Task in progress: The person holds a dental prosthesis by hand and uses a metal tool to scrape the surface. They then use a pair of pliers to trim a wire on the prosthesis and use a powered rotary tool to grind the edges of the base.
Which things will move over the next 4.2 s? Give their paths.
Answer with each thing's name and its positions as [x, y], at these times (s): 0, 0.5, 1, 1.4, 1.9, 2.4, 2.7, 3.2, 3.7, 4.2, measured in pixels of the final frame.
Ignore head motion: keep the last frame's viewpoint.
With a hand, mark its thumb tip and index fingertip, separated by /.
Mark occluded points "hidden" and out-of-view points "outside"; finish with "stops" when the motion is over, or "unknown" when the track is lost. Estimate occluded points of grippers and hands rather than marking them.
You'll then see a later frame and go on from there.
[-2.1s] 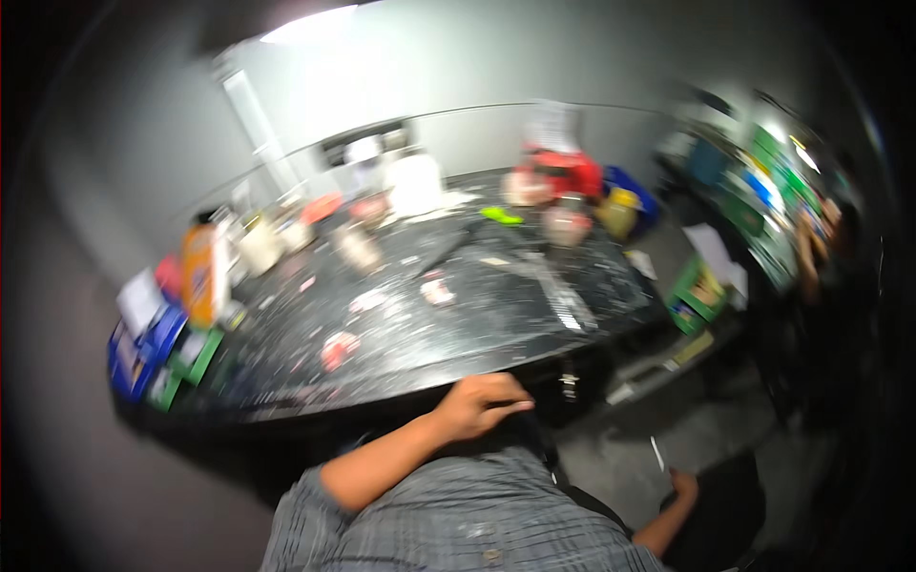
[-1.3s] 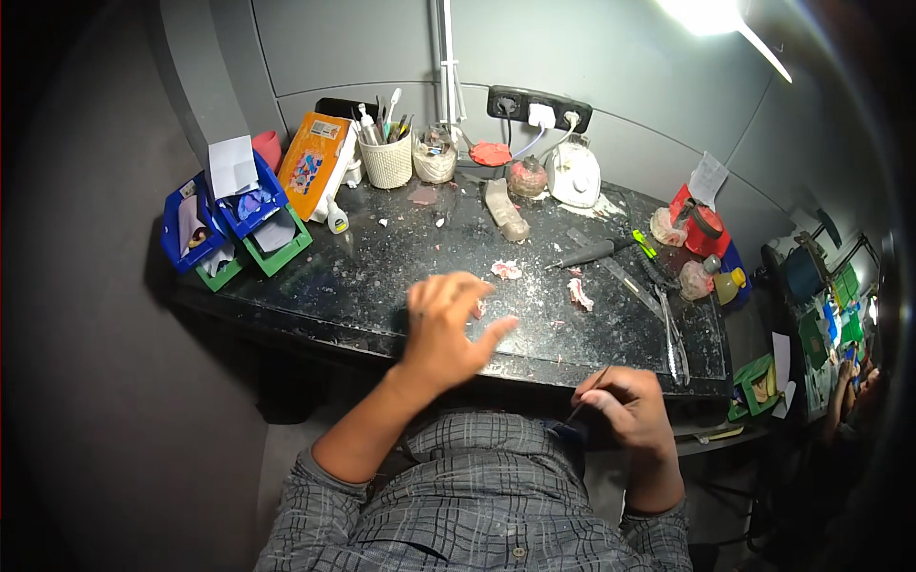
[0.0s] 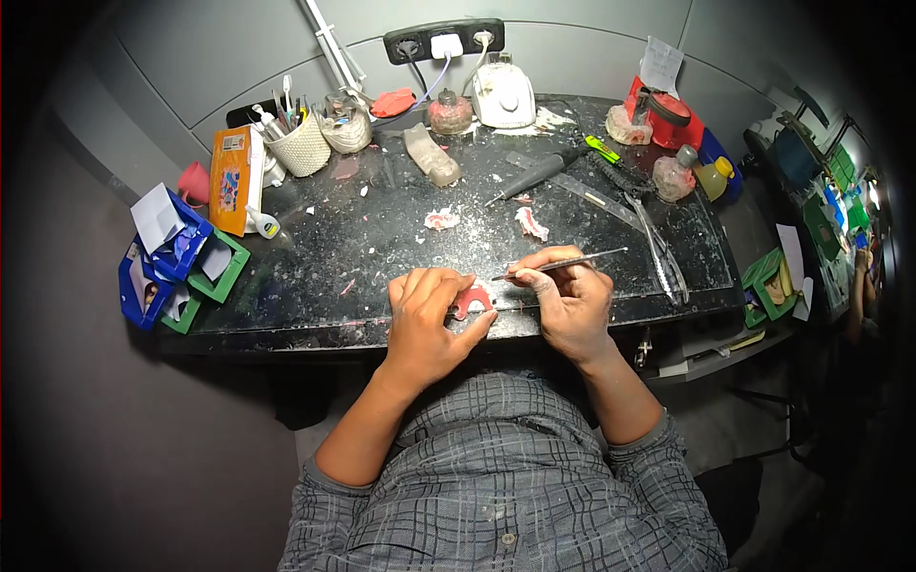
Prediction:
pink dental prosthesis: [469, 302] [472, 301] [453, 293] [469, 305] [459, 302] [458, 295] [469, 303] stops
thin metal scraping tool: [561, 265] [550, 254] [566, 241] [562, 244] [569, 232] [587, 193] [560, 202] [505, 248] [522, 234] [535, 223]
left hand: [489, 318]/[473, 283] [489, 316]/[473, 281] [460, 317]/[441, 273] [464, 327]/[471, 286] [485, 322]/[456, 288] [469, 313]/[447, 269] [477, 323]/[470, 298] [478, 326]/[473, 309] stops
right hand: [526, 270]/[525, 266] [519, 262]/[518, 264] [535, 244]/[538, 241] [534, 244]/[537, 243] [551, 229]/[530, 233] [553, 188]/[544, 144] [534, 205]/[513, 216] [482, 217]/[497, 276] [508, 185]/[530, 251] [521, 179]/[539, 241]

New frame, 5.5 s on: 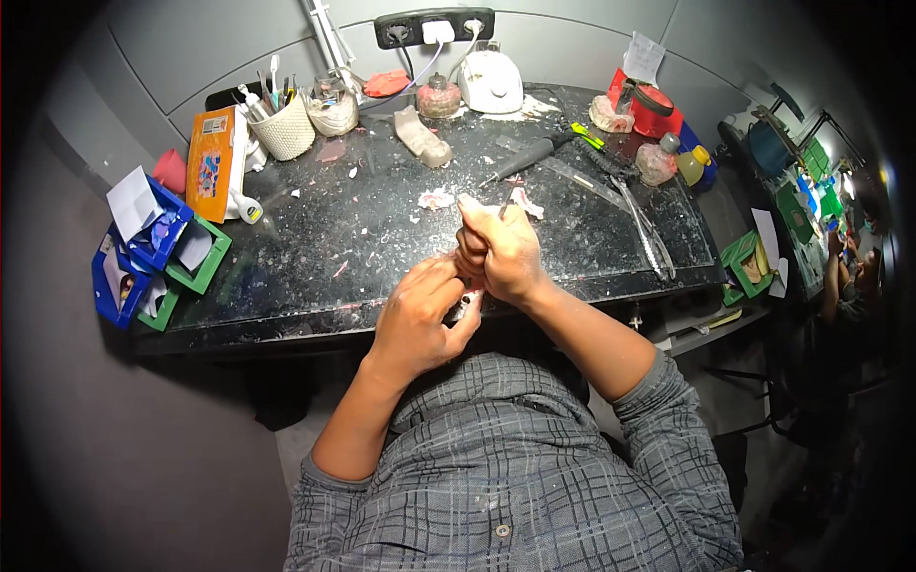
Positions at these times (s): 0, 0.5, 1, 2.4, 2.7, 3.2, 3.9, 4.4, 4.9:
pink dental prosthesis: [467, 297] [443, 266] [451, 267] [476, 277] [476, 276] [477, 288] [486, 295] hidden hidden
thin metal scraping tool: [495, 233] [570, 188] [573, 198] [541, 251] [547, 247] [543, 243] [519, 258] [535, 251] [521, 250]
left hand: [474, 302]/[463, 292] [409, 259]/[432, 234] [417, 260]/[441, 238] [481, 299]/[478, 278] [480, 295]/[476, 277] [490, 298]/[481, 241] [486, 296]/[479, 250] [486, 296]/[480, 251] [481, 298]/[472, 260]
right hand: [465, 195]/[493, 247] [570, 152]/[562, 212] [575, 162]/[562, 219] [524, 209]/[527, 277] [534, 207]/[528, 267] [525, 205]/[532, 261] [497, 215]/[505, 273] [517, 206]/[526, 264] [502, 211]/[507, 269]

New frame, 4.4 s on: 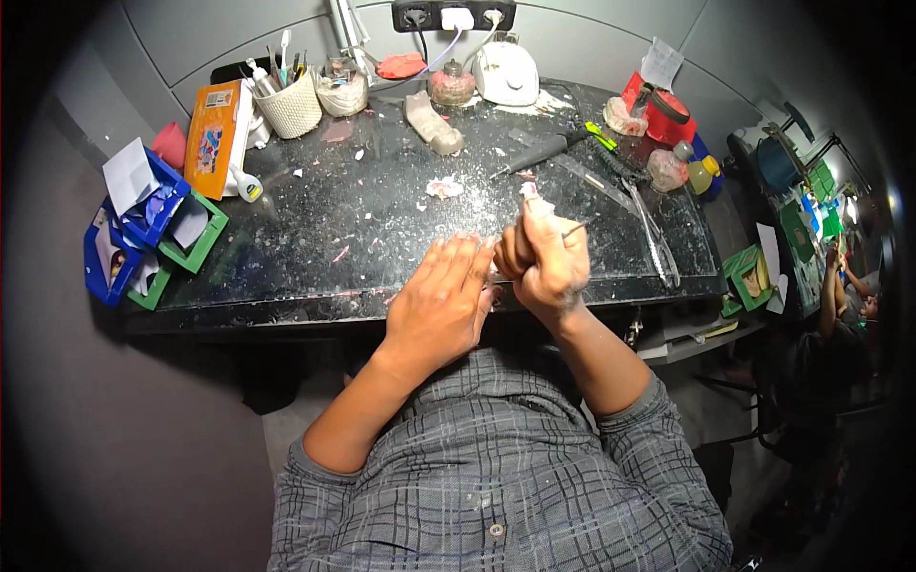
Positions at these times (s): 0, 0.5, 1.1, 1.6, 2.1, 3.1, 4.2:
thin metal scraping tool: [547, 246] [533, 243] [557, 247] [542, 242] [546, 237] [545, 229] [603, 188]
left hand: [489, 288]/[486, 242] [484, 290]/[477, 251] [487, 290]/[478, 247] [484, 289]/[477, 246] [485, 287]/[480, 241] [483, 286]/[476, 243] [463, 268]/[468, 243]
right hand: [531, 198]/[536, 259] [515, 202]/[516, 262] [530, 211]/[527, 264] [518, 203]/[520, 259] [517, 198]/[522, 253] [518, 192]/[524, 252] [615, 164]/[560, 215]

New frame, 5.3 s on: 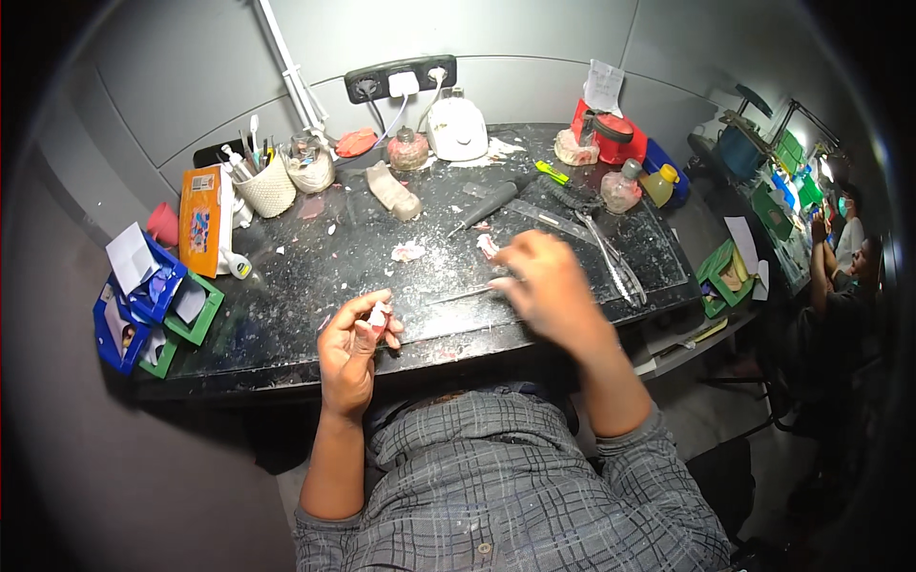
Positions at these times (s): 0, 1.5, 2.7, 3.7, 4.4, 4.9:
pink dental prosthesis: [378, 319] [417, 373] [411, 365] [414, 377] stops
steel pliers: [614, 262] [498, 389] [495, 387] [496, 389] stops
left hand: [365, 321]/[388, 295] [430, 376]/[437, 336] [426, 368]/[422, 320] [436, 381]/[422, 326] [408, 380]/[418, 329] [409, 369]/[419, 322]
right hand: [501, 283]/[511, 262] [538, 416]/[527, 409] [529, 412]/[521, 401] [529, 417]/[523, 402] [539, 424]/[534, 406] [538, 416]/[543, 397]

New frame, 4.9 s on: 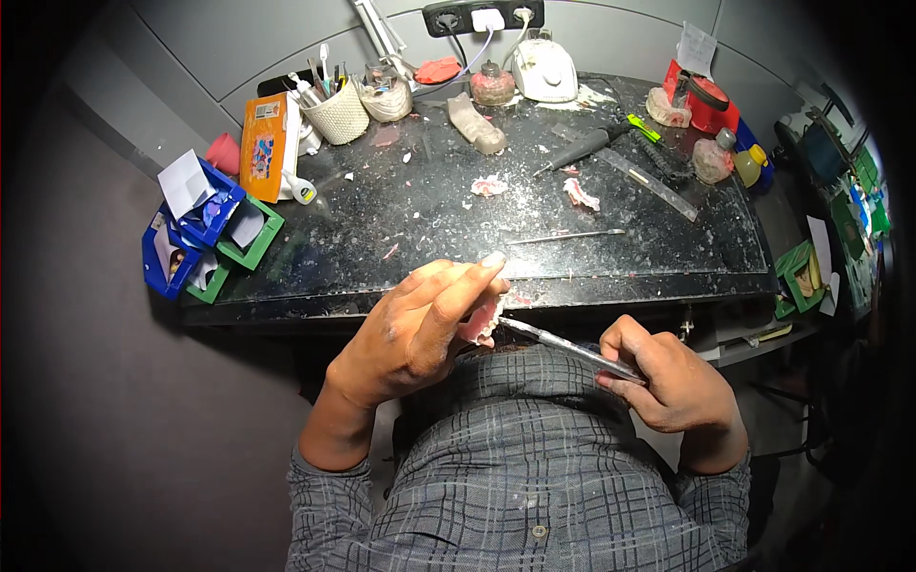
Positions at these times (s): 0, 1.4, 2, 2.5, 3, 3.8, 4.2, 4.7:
pink dental prosthesis: [484, 320] [482, 314] [479, 310] [477, 312] [470, 311] [473, 307] [477, 307] [432, 268]
steel pliers: [572, 349] [568, 345] [564, 340] [561, 348] [554, 344] [549, 341] [552, 344] [545, 346]
left hand: [475, 311]/[496, 257] [483, 304]/[495, 263] [474, 298]/[479, 246] [486, 325]/[466, 252] [483, 320]/[467, 258] [493, 326]/[467, 260] [495, 318]/[471, 262] [387, 255]/[411, 240]
right hand: [603, 382]/[612, 362] [599, 380]/[603, 355] [597, 373]/[600, 349] [591, 384]/[596, 364] [582, 378]/[589, 361] [581, 381]/[584, 361] [576, 378]/[580, 361] [574, 377]/[569, 370]

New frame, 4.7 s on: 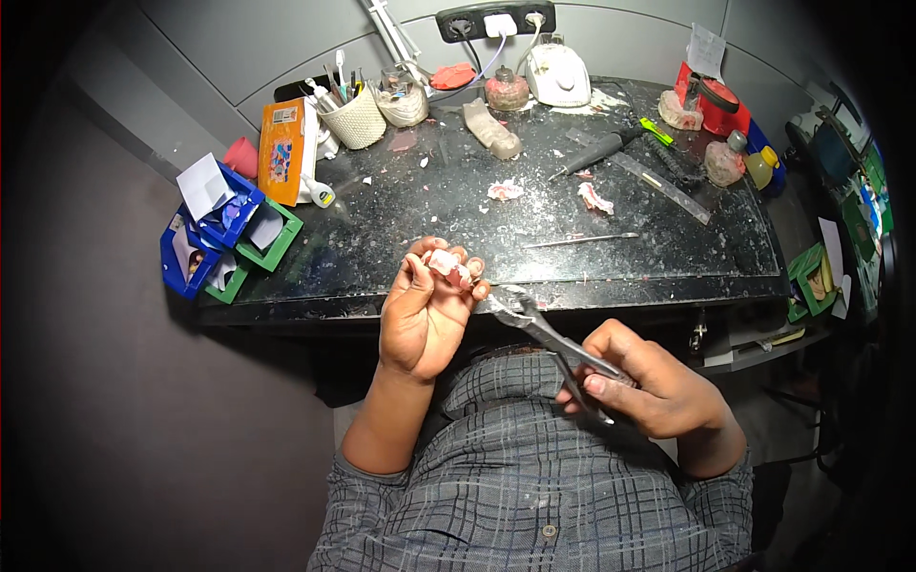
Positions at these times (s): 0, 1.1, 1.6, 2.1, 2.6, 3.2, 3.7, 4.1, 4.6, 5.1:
pink dental prosthesis: [451, 270] [463, 330] [462, 349] [464, 342] [468, 334] [466, 335] [466, 336] [468, 335] stops
steel pliers: [560, 347] [538, 370] [542, 379] [544, 372] [545, 363] [543, 366] [543, 363] [544, 363] [548, 361] [549, 357]
left hand: [407, 257]/[430, 242] [487, 366]/[452, 333] [480, 374]/[446, 343] [485, 374]/[452, 341] [489, 358]/[454, 331] [486, 360]/[449, 331] [486, 354]/[449, 333] [487, 359]/[458, 332] [493, 363]/[468, 338] [492, 360]/[472, 334]
right hand: [588, 378]/[583, 371] [566, 408]/[569, 389] [573, 409]/[569, 399] [576, 405]/[573, 395] [569, 403]/[574, 391] [572, 395]/[564, 389] [567, 396]/[572, 387] [573, 396]/[564, 387] [575, 400]/[576, 384] [575, 392]/[570, 380]

